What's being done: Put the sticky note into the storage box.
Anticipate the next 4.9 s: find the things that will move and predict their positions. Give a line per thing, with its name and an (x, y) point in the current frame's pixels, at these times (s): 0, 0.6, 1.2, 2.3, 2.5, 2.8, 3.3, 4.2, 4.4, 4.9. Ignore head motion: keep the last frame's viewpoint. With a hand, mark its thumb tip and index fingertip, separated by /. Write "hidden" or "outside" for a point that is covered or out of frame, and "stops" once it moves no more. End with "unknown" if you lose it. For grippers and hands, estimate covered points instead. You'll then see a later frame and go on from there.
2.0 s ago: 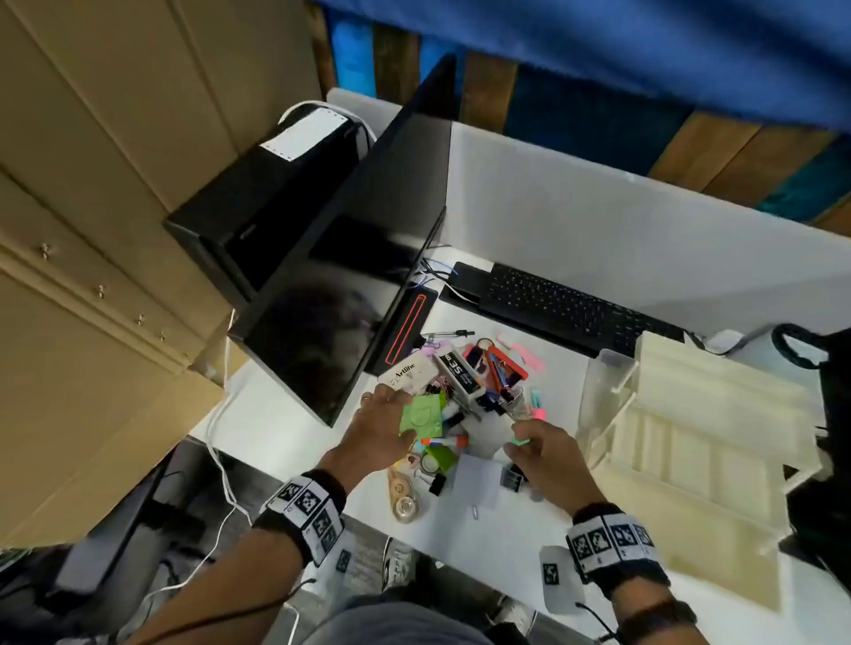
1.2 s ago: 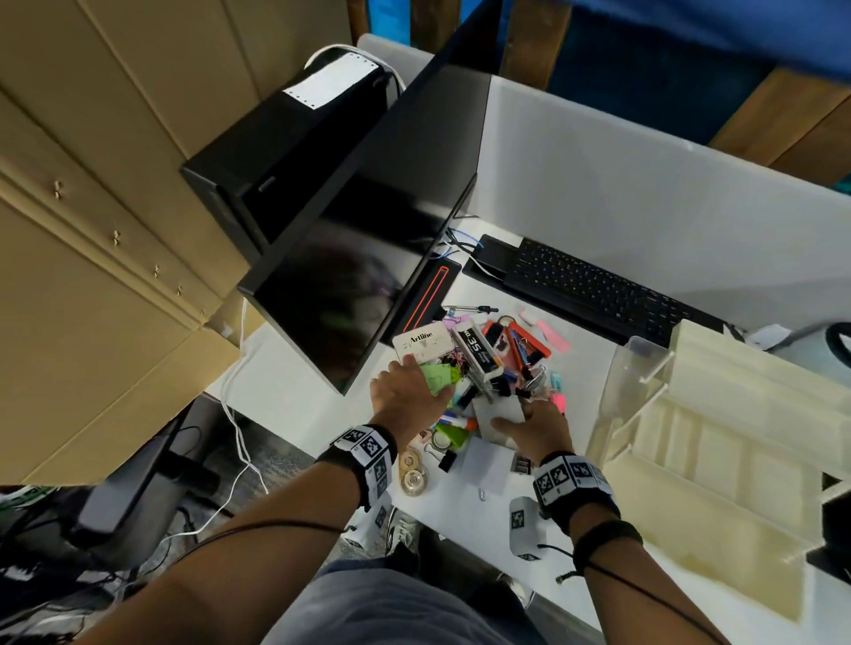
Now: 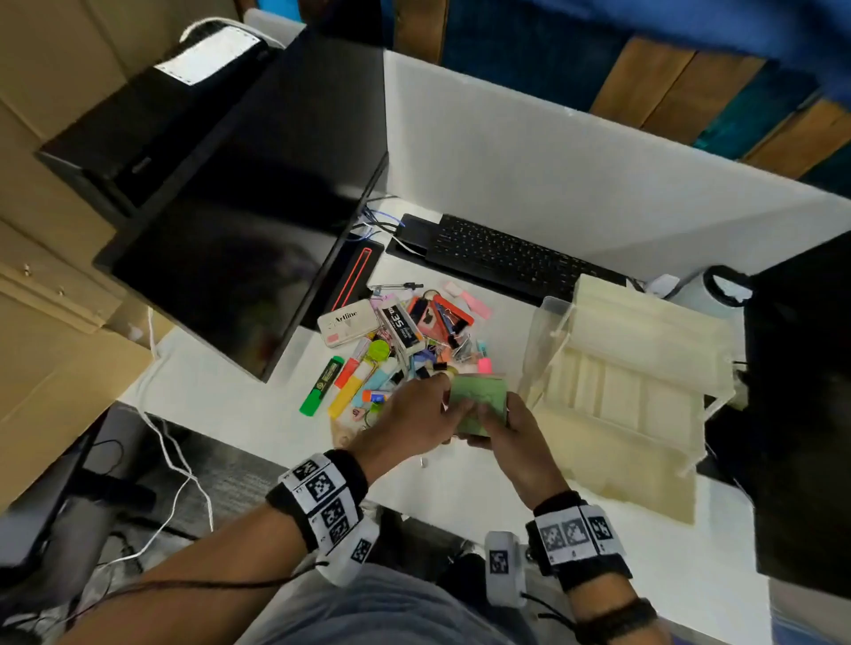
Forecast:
green sticky note pad: (479, 398) (596, 453) (537, 426) (544, 441) stops
white sticky note pad: (424, 432) (424, 432) (424, 432) (417, 429) (418, 428) (423, 425) (523, 430) (553, 424) stops
white Artline box: (347, 322) (347, 322) (347, 322) (357, 320) (358, 319) (359, 322) (374, 336) (526, 447) (564, 460) (638, 463)
left hand: (472, 396)/(450, 404) (529, 444)/(513, 430) (512, 445)/(506, 441) (354, 346)/(345, 322) (343, 345)/(343, 319) (343, 340)/(344, 318) (381, 370)/(354, 336) (533, 481)/(505, 434) (573, 496)/(539, 441) (611, 520)/(599, 479)
right hand: (483, 403)/(477, 395) (611, 453)/(607, 458) (562, 412)/(558, 435) (411, 463)/(426, 405) (413, 460)/(427, 402) (418, 455)/(432, 403) (543, 432)/(532, 430) (566, 443)/(571, 449) (598, 444)/(596, 460) (640, 456)/(630, 460)

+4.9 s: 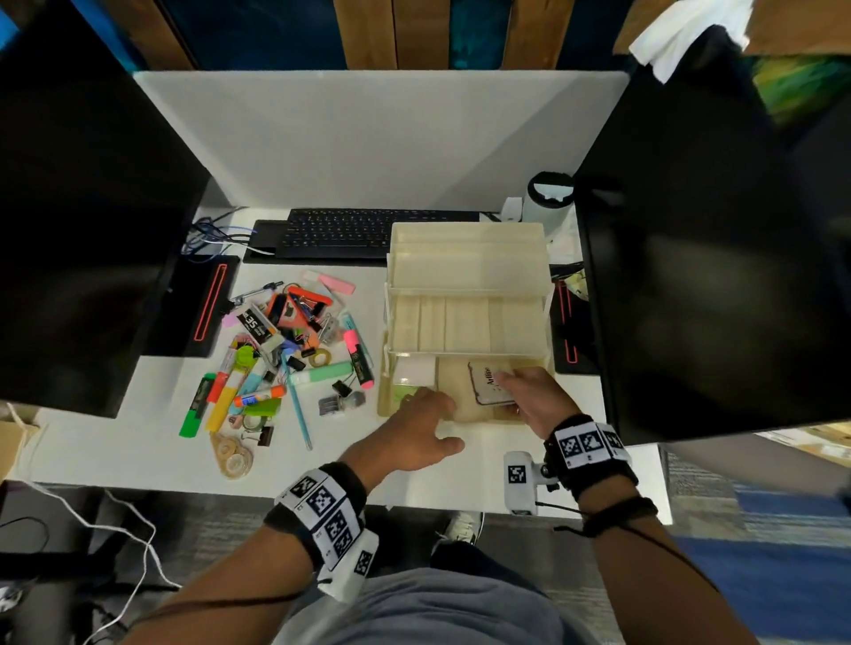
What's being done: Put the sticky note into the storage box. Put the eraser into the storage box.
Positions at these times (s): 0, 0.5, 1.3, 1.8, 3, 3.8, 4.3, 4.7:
white Artline box: (492, 382) (495, 371) (504, 374) (511, 380) stops
black and white No. 35 box: (258, 327) (258, 327) (258, 327) (258, 327) (305, 335) (393, 375) (465, 378) (453, 380)
orange packet with black top: (295, 309) (295, 309) (295, 309) (295, 309) (289, 306) (247, 301) (365, 351) (376, 390)
left hand: (462, 441)/(455, 407) (452, 431)/(451, 410) (397, 413)/(400, 394) (251, 383)/(258, 374) (283, 317)/(256, 313) (237, 317)/(226, 317) (330, 338)/(320, 328) (344, 368)/(347, 365)
right hand: (495, 374)/(490, 381) (472, 389)/(482, 380) (472, 396)/(483, 407) (293, 341)/(302, 344) (310, 356)/(317, 345) (406, 405)/(411, 395) (465, 397)/(475, 397) (448, 404)/(461, 396)

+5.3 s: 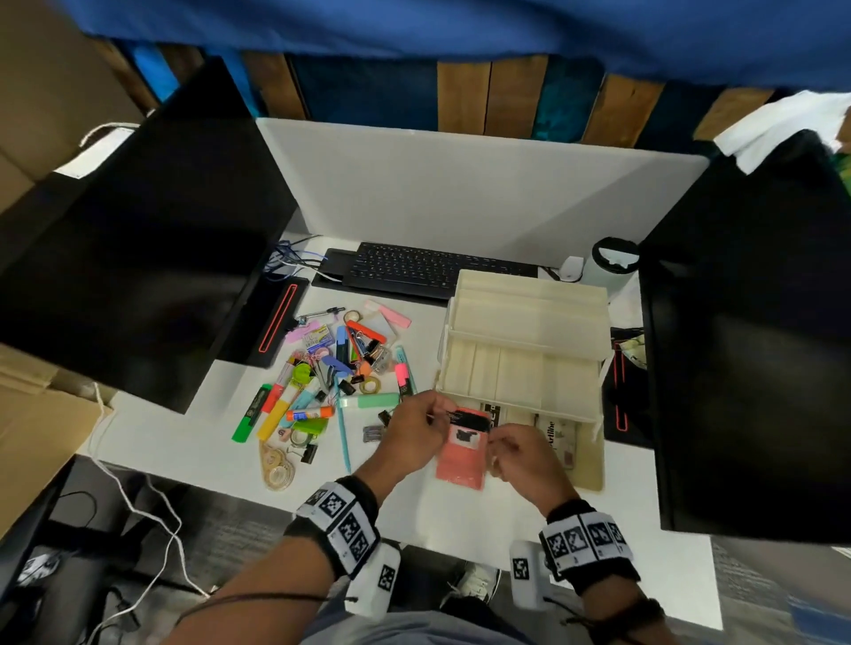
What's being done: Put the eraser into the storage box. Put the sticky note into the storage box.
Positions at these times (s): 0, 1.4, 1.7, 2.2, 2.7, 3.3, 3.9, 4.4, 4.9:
orange packet with black top: (464, 448) (452, 435) stops
white sticky note pad: (379, 326) (379, 326) (379, 326) (379, 326) (373, 332) (370, 333) (381, 376) (493, 447) (460, 414)
left hand: (441, 413)/(454, 414) (327, 395)/(333, 389) (290, 397)/(291, 400) (267, 414)/(274, 415) (253, 427)/(258, 422) (253, 439)/(260, 434) (300, 412)/(302, 416) (406, 429)/(409, 427) (425, 451)/(418, 440)
right hand: (494, 447)/(483, 455) (368, 360)/(368, 370) (352, 324)/(358, 319) (367, 347)/(367, 350) (356, 347)/(382, 331) (356, 359)/(376, 337) (384, 376)/(382, 378) (508, 452)/(502, 453) (468, 428)/(468, 427)

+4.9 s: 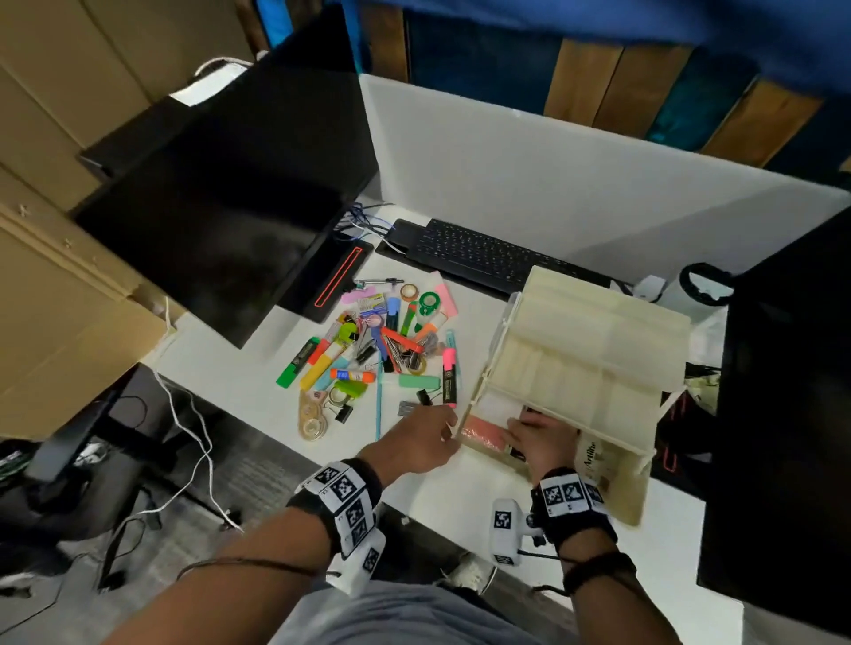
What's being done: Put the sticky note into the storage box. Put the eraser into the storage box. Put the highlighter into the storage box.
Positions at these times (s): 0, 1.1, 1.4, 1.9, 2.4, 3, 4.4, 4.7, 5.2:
small red stapler: (402, 340) (402, 340) (393, 341) (396, 338) (409, 336) (533, 416) (552, 435) stops
small blue stapler: (380, 344) (380, 344) (380, 344) (380, 344) (380, 344) (431, 365) (592, 459) (576, 444) (568, 438)
left hand: (459, 439)/(454, 427) (331, 371)/(340, 370) (349, 351)/(343, 338) (344, 341)/(343, 337) (347, 349)/(337, 351) (399, 375)/(397, 383) (545, 471)/(548, 475) (515, 458)/(522, 454) (421, 411)/(427, 418)
right hand: (507, 427)/(507, 426) (407, 361)/(409, 357) (381, 363)/(400, 345) (391, 344)/(396, 341) (415, 332)/(403, 345) (546, 426)/(532, 414) (597, 459)/(590, 467) (580, 453)/(569, 445) (560, 458)/(580, 488)

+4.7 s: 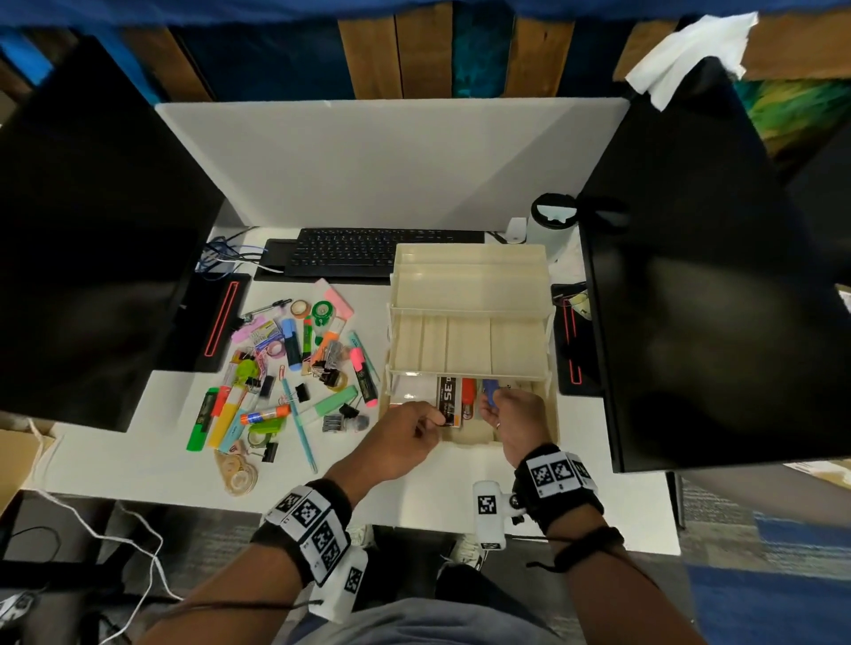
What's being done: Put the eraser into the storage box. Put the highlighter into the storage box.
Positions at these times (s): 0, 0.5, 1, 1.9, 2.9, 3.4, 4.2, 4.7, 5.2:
pink and black highlighter: (363, 376) (363, 376) (359, 363) (362, 356) (495, 343) stops
mint green highlighter: (331, 402) (331, 402) (335, 402) (313, 389) (489, 279) (511, 280) stops
green and black highlighter: (203, 419) (203, 419) (203, 419) (203, 419) (203, 419) (203, 419) (203, 419) (208, 400) (210, 408)
left hand: (436, 429)/(442, 423) (334, 421)/(340, 425) (301, 425)/(304, 399) (280, 399)/(271, 412) (460, 269)/(451, 293) (475, 262)/(459, 281) (273, 354)/(278, 357) (211, 417)/(195, 407) (205, 418)/(191, 416)
right hand: (494, 401)/(482, 398) (475, 412)/(498, 432) (352, 380)/(354, 362) (356, 383)/(356, 367) (497, 364)/(494, 355) (502, 370)/(500, 363) (343, 369)/(337, 370) (257, 408)/(259, 411) (237, 422)/(220, 412)

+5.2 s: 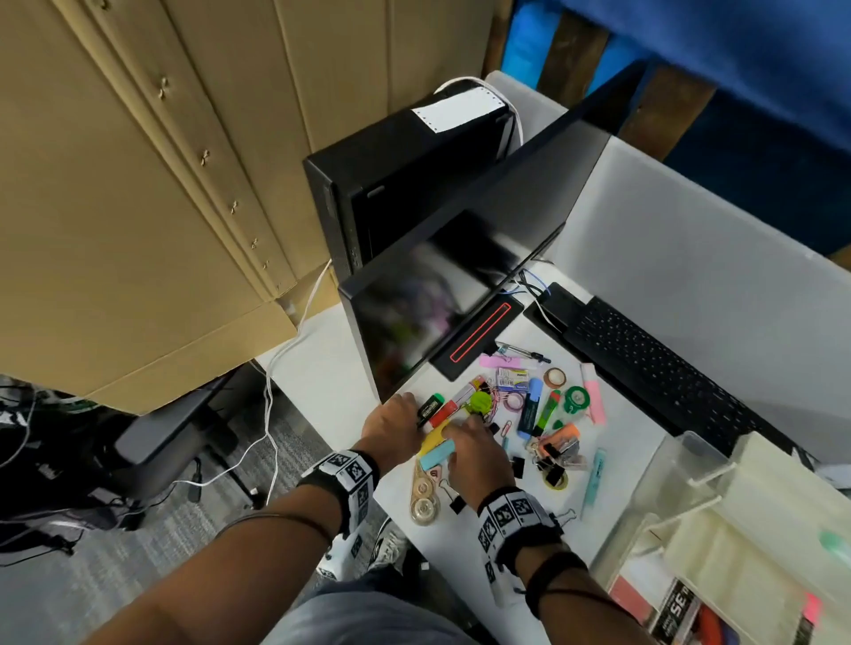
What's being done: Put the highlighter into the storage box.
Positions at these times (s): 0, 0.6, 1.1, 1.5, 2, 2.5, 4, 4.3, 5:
light blue highlighter: (437, 455) (432, 455) (523, 416) (740, 506) outside outside stops
green and black highlighter: (428, 410) (414, 423) (458, 423) (580, 454) (744, 530) (766, 587) outside outside outside
left hand: (426, 423)/(412, 408) (410, 440)/(404, 438) (455, 448)/(443, 432) (571, 482)/(570, 467) (721, 533)/(749, 535) (745, 568)/(778, 572) (736, 607)/(756, 599) (693, 563)/(710, 559) (491, 460)/(506, 471)
right hand: (455, 454)/(444, 430) (454, 461)/(440, 435) (515, 427)/(532, 396) (763, 507)/(793, 504) outside outside outside outside (599, 431)/(599, 424)

